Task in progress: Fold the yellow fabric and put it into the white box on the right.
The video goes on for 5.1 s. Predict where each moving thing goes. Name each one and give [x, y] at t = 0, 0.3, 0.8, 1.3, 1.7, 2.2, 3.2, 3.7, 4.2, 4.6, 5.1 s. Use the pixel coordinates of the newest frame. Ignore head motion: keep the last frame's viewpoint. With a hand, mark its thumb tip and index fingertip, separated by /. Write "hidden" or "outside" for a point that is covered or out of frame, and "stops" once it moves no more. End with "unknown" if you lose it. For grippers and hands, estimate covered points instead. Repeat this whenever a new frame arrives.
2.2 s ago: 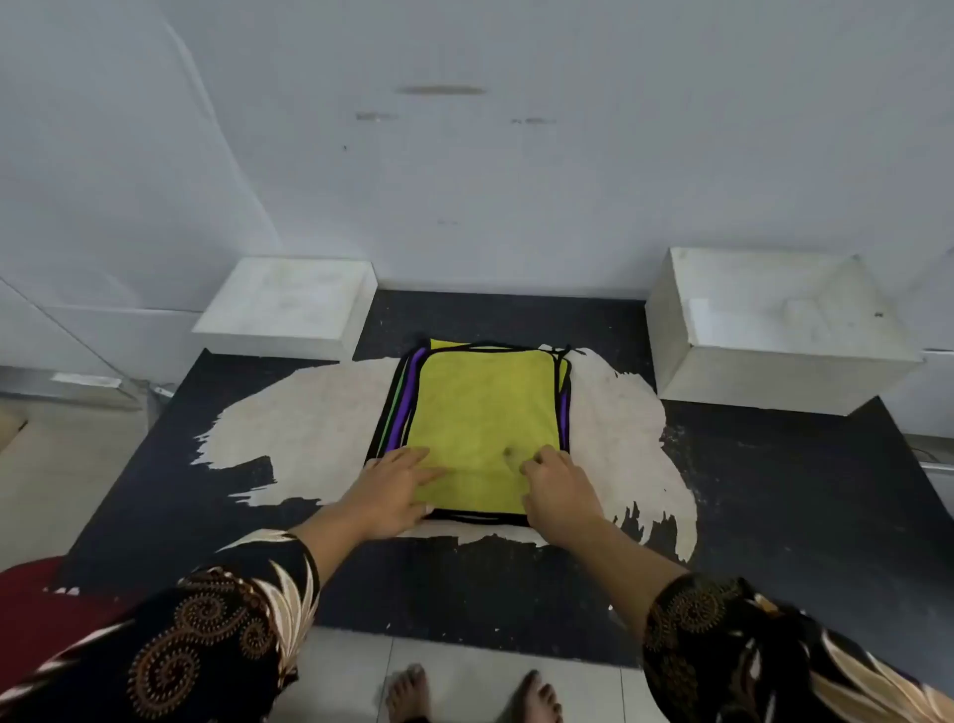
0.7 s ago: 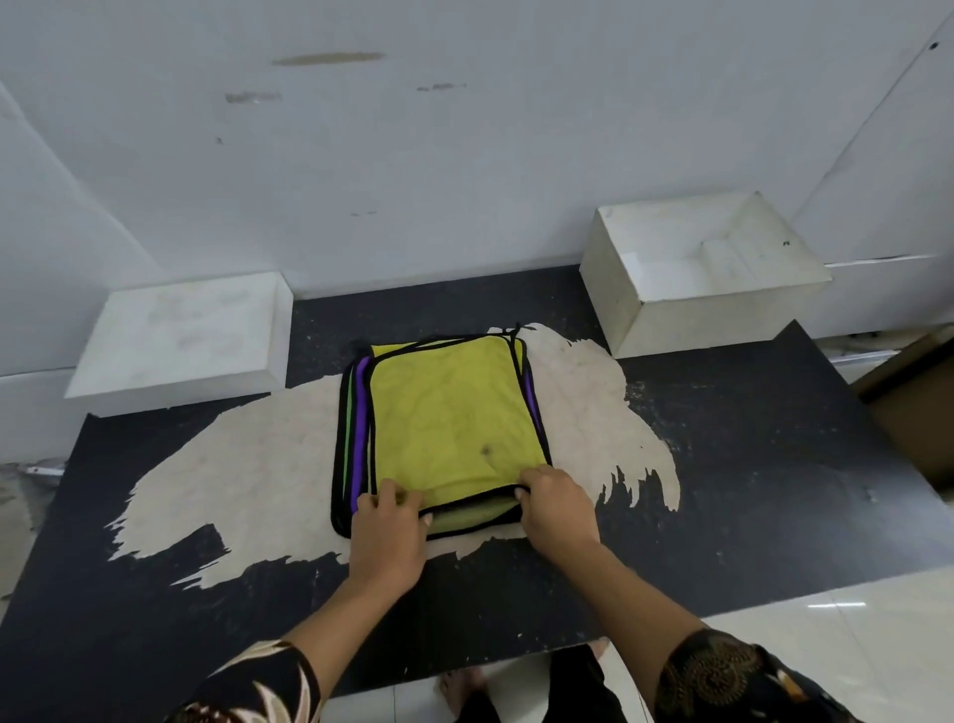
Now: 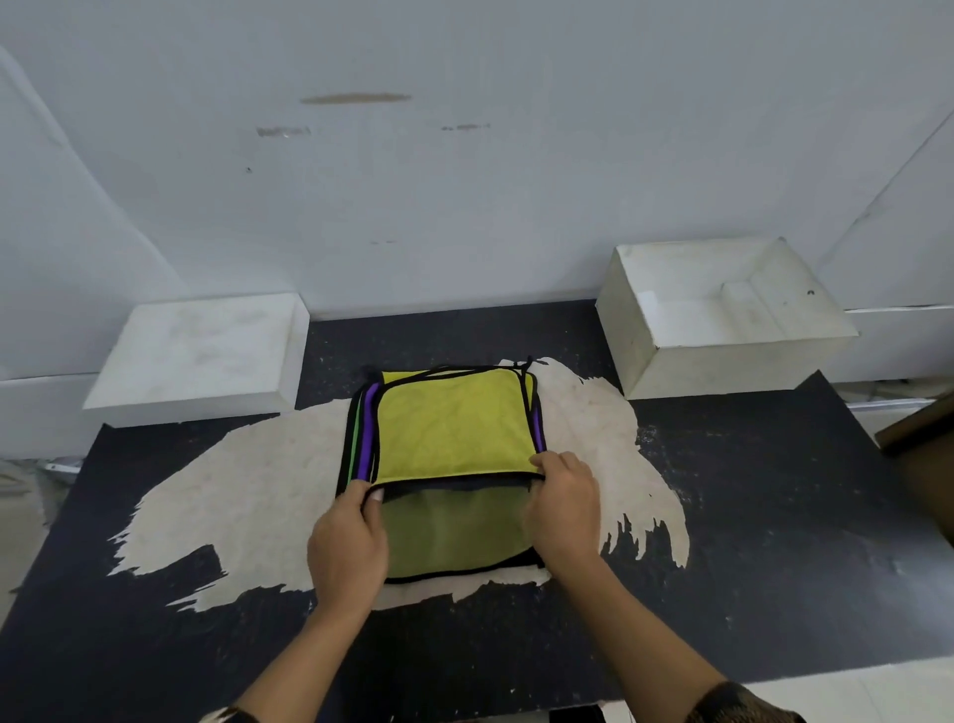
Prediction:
yellow cloth with dark gray back: [455, 432] [458, 432] [457, 442] [459, 467] [457, 473] [483, 451] [702, 503] [699, 519] [698, 532] stops
left hand: [372, 492]/[379, 505] [392, 498]/[401, 499] [386, 503]/[382, 493] [382, 517]/[385, 507] [379, 502]/[385, 489] [399, 456]/[417, 440] [642, 538]/[622, 510] [619, 603]/[603, 570] [612, 617]/[618, 582] [615, 623]/[615, 573] [625, 637]/[626, 574]
right hand: [547, 489]/[535, 463] [550, 461]/[551, 474] [552, 473]/[533, 448] [552, 507]/[539, 490] [526, 491]/[524, 490] [572, 449]/[552, 411] [809, 550]/[790, 504] [824, 580]/[810, 548] [754, 512]/[736, 475] [721, 487]/[705, 441] [794, 581]/[786, 554]

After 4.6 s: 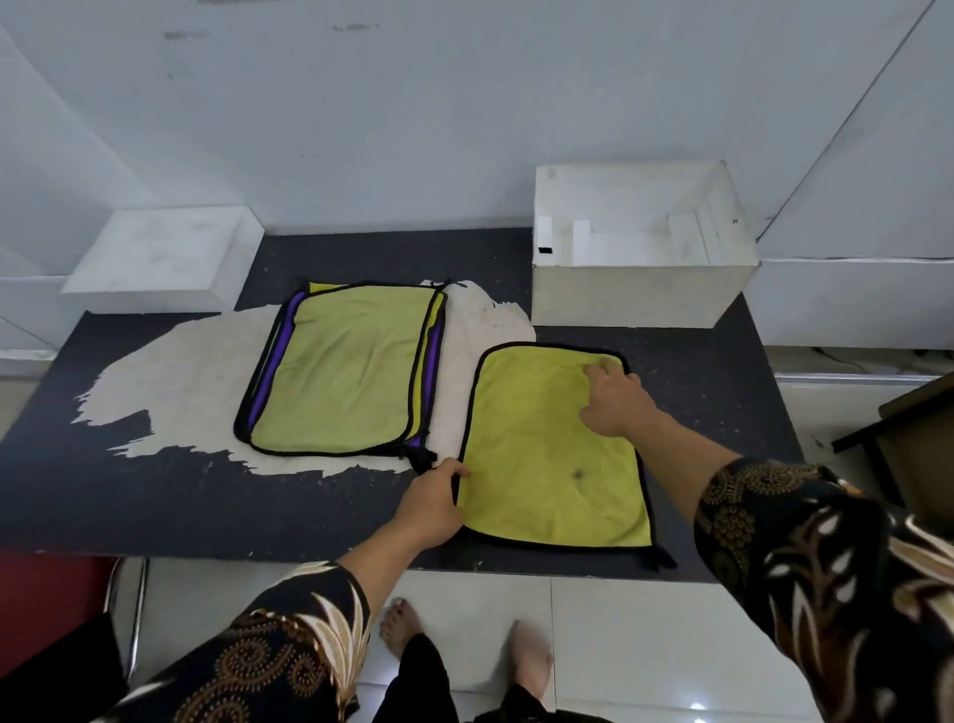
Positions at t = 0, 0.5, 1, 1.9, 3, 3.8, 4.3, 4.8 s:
yellow cloth with dark gray back: [552, 444] [546, 444] [551, 443] [551, 440] [551, 429] [555, 410] [555, 405] [558, 400]
left hand: [451, 512]/[468, 473] [456, 524]/[471, 473] [447, 551]/[482, 519] [484, 558]/[479, 526] [476, 445]/[486, 445] [487, 382]/[485, 388] [481, 371]/[476, 376] [478, 371]/[468, 353]
right hand: [589, 410]/[591, 369] [630, 500]/[630, 476] [609, 549]/[610, 537] [625, 564]/[609, 540] [647, 485]/[639, 473] [632, 390]/[639, 392] [640, 379]/[643, 374] [638, 373]/[648, 362]

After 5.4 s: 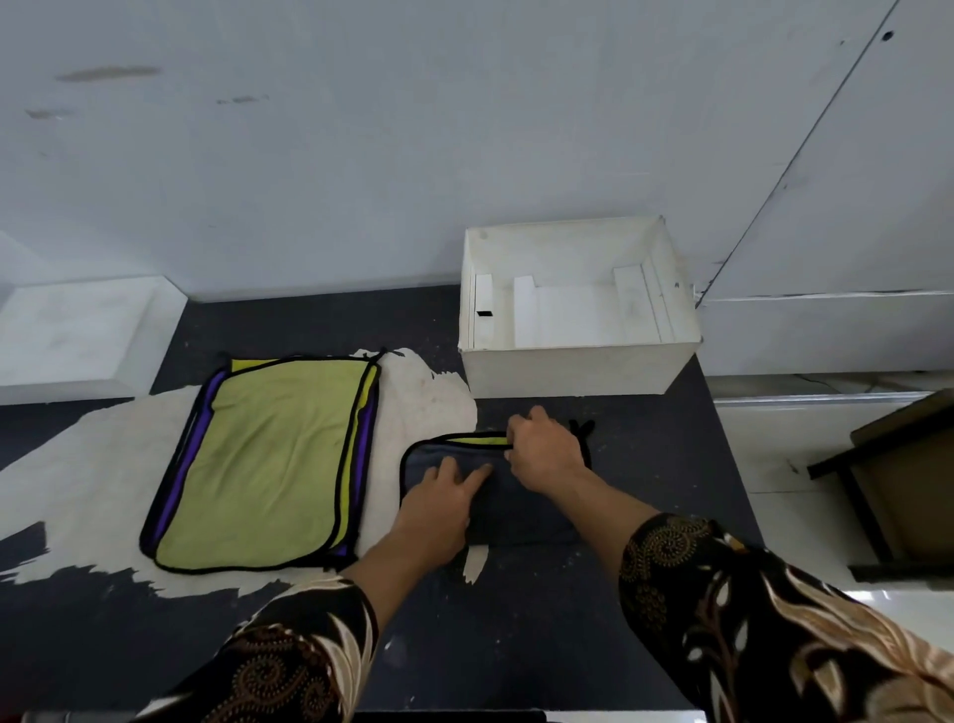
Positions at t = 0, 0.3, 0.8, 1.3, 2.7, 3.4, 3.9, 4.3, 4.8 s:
yellow cloth with dark gray back: [496, 495] [498, 492] [490, 489] [492, 490] [491, 488] [509, 517] [467, 502] [461, 500] [454, 504]
left hand: [464, 519]/[485, 457] [458, 527]/[487, 457] [460, 525]/[468, 444] [424, 500]/[389, 488] [532, 523]/[575, 475] [527, 481]/[527, 478] [450, 447]/[458, 452] [462, 504]/[439, 477] [418, 518]/[407, 477]
right hand: [509, 451]/[515, 432] [507, 447]/[513, 432] [516, 458]/[521, 427] [553, 488]/[590, 471] [581, 496]/[587, 501] [517, 521]/[526, 498] [496, 555]/[489, 521] [474, 549]/[474, 537] [483, 576]/[472, 535]

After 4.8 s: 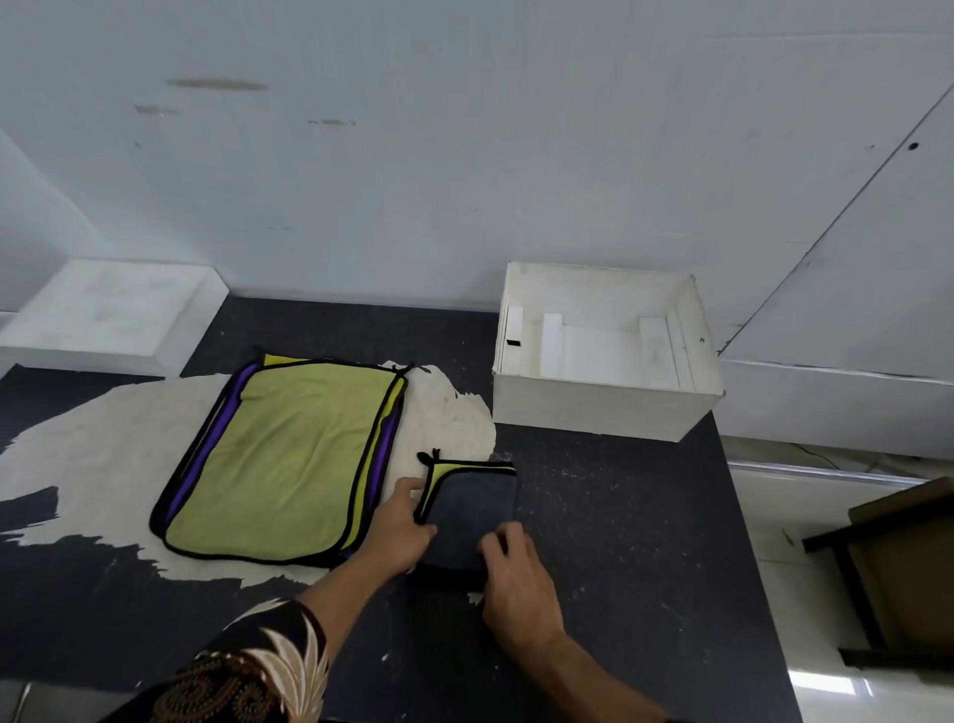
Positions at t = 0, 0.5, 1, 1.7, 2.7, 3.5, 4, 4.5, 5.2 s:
yellow cloth with dark gray back: [467, 522] [467, 524] [463, 526] [493, 529] [539, 557] [514, 536] [513, 527] [507, 528] [505, 536]
left hand: [430, 531]/[423, 489] [425, 549]/[425, 498] [446, 541]/[442, 489] [464, 524]/[457, 517] [573, 524]/[542, 497] [486, 490]/[488, 497] [477, 504]/[480, 507] [471, 504]/[465, 484] [503, 559]/[499, 486]
right hand: [488, 598]/[481, 555] [494, 589]/[492, 573] [476, 538]/[483, 480] [524, 526]/[528, 521] [572, 561]/[565, 534] [547, 632]/[537, 599] [523, 594]/[529, 586] [513, 573]/[520, 571] [507, 585]/[517, 566]

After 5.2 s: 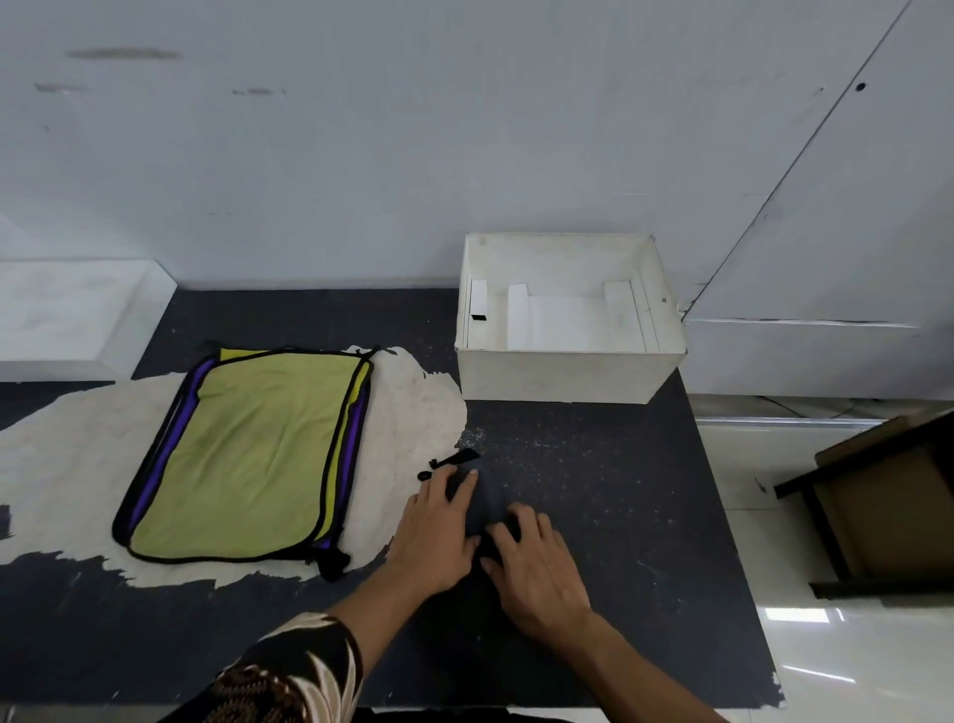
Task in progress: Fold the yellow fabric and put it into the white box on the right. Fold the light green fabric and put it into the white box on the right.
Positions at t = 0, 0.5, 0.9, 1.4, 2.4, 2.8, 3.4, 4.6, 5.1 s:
yellow cloth with dark gray back: [480, 511] [482, 515] [489, 465] [520, 354] [604, 299] [616, 317] [606, 308] [584, 318] [584, 318]
left hand: [480, 534]/[472, 463] [460, 519]/[460, 463] [475, 472]/[478, 457] [499, 376]/[490, 388] [592, 297]/[588, 313] [610, 323]/[605, 300] [592, 331]/[598, 337] [556, 310]/[552, 294] [430, 374]/[416, 334]
right hand: [485, 558]/[494, 539] [478, 522]/[488, 508] [477, 503]/[473, 462] [507, 352]/[508, 348] [611, 254]/[624, 240] [628, 255]/[624, 244] [618, 303]/[619, 284] [558, 314]/[570, 291] [467, 374]/[483, 340]

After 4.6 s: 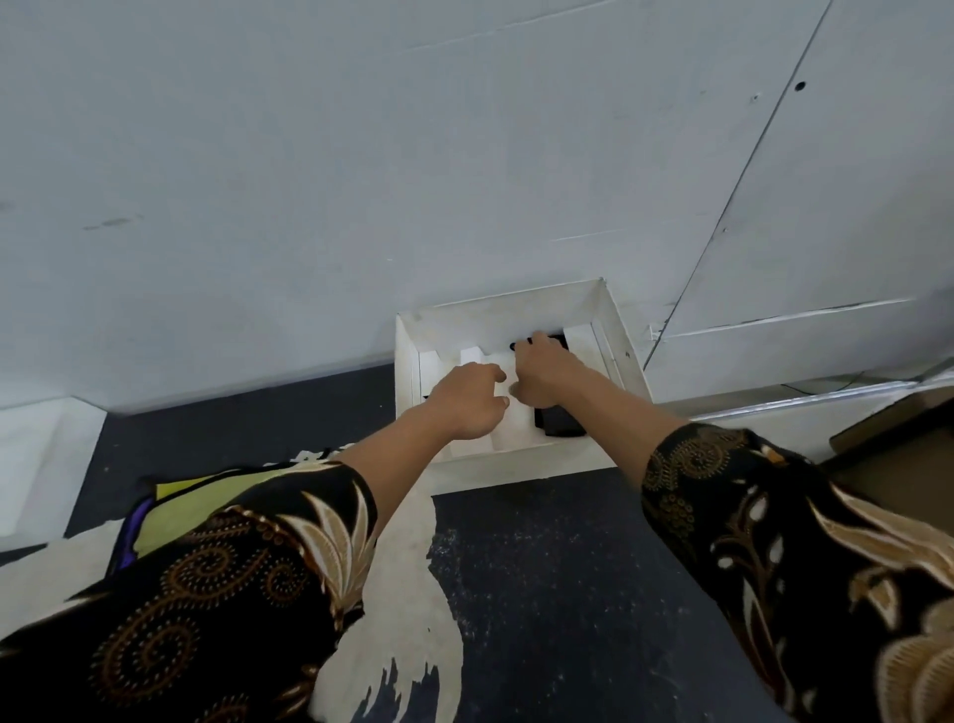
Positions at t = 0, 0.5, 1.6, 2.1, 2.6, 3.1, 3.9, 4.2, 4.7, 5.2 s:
light green cloth with black trim: [194, 507] [194, 507] [194, 507] [172, 632] [172, 634] [165, 639] [168, 640] [151, 634] [161, 626] [157, 629]
left hand: [506, 393]/[501, 369] [371, 507]/[350, 457] outside/[89, 703] outside outside outside/[85, 707] outside [16, 718]/[60, 671] [41, 681]/[44, 671] outside/[22, 627]
right hand: [514, 384]/[525, 352] [410, 505]/[423, 460] [239, 711]/[258, 671] [240, 712]/[270, 674] [252, 700]/[251, 702] [249, 722]/[227, 676] [262, 706]/[258, 683] [236, 705]/[215, 662] [239, 658]/[232, 660] [230, 656]/[209, 615]

